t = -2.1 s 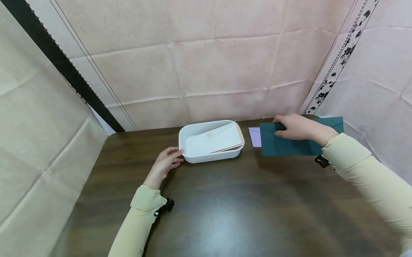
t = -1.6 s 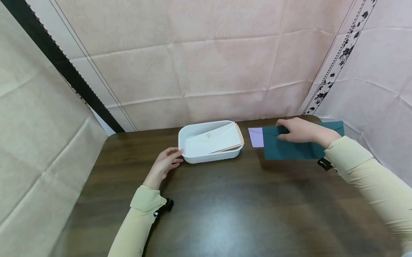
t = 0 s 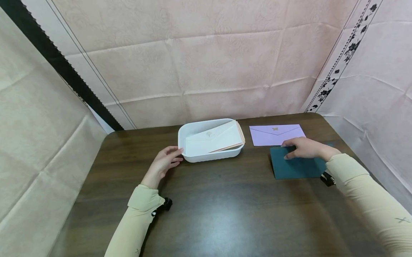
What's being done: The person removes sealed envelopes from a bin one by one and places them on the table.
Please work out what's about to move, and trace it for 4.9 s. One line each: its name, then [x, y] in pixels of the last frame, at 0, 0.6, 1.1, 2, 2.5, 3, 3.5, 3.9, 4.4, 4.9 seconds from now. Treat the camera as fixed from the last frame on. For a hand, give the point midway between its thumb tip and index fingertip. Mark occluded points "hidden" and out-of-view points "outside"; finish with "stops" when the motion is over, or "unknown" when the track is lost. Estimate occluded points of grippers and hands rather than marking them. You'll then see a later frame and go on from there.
right hand: [280, 153] [280, 155] [281, 155] [282, 154] [282, 150] [272, 142] [247, 133] [233, 129] [227, 126] [222, 129]

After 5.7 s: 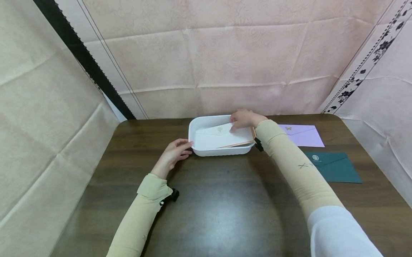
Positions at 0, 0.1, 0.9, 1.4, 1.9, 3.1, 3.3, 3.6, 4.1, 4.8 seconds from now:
right hand: [229, 127] [229, 127] [229, 127] [229, 127] [229, 127] [218, 132] [216, 132] stops

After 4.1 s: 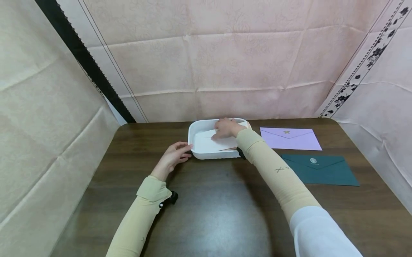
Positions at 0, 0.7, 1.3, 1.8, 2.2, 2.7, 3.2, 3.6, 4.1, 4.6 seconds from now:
white envelope: [221, 141] [222, 141] [226, 140] [226, 139] [225, 136] [229, 132] [233, 134] [235, 135] [237, 134] [240, 136]
right hand: [213, 135] [213, 134] [215, 135] [215, 133] [215, 129] [218, 124] [223, 126] [224, 127] [226, 126] [228, 127]

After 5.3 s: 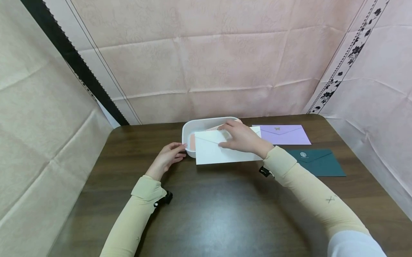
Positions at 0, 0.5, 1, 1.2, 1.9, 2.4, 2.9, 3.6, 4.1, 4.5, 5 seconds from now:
white envelope: [229, 146] [224, 157] [222, 168] [222, 171] [221, 173] [222, 174] [224, 174] stops
right hand: [217, 138] [213, 149] [211, 160] [211, 163] [210, 165] [211, 166] [213, 166] [214, 167] [214, 168] [213, 166] [210, 163]

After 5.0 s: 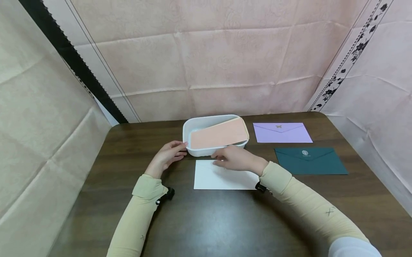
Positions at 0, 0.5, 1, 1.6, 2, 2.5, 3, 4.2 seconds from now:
right hand: [212, 162] [216, 134] [221, 126] [224, 132] [222, 135] [217, 137] [217, 137] [215, 134]

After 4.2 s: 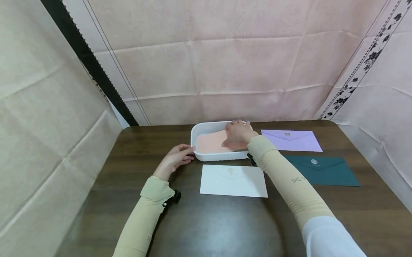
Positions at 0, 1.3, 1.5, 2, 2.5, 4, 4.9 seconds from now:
peach pink envelope: [225, 141] [225, 140] [225, 140] [230, 139] [236, 137] stops
right hand: [223, 138] [212, 138] [206, 137] [208, 136] [218, 132] [232, 126] [236, 128]

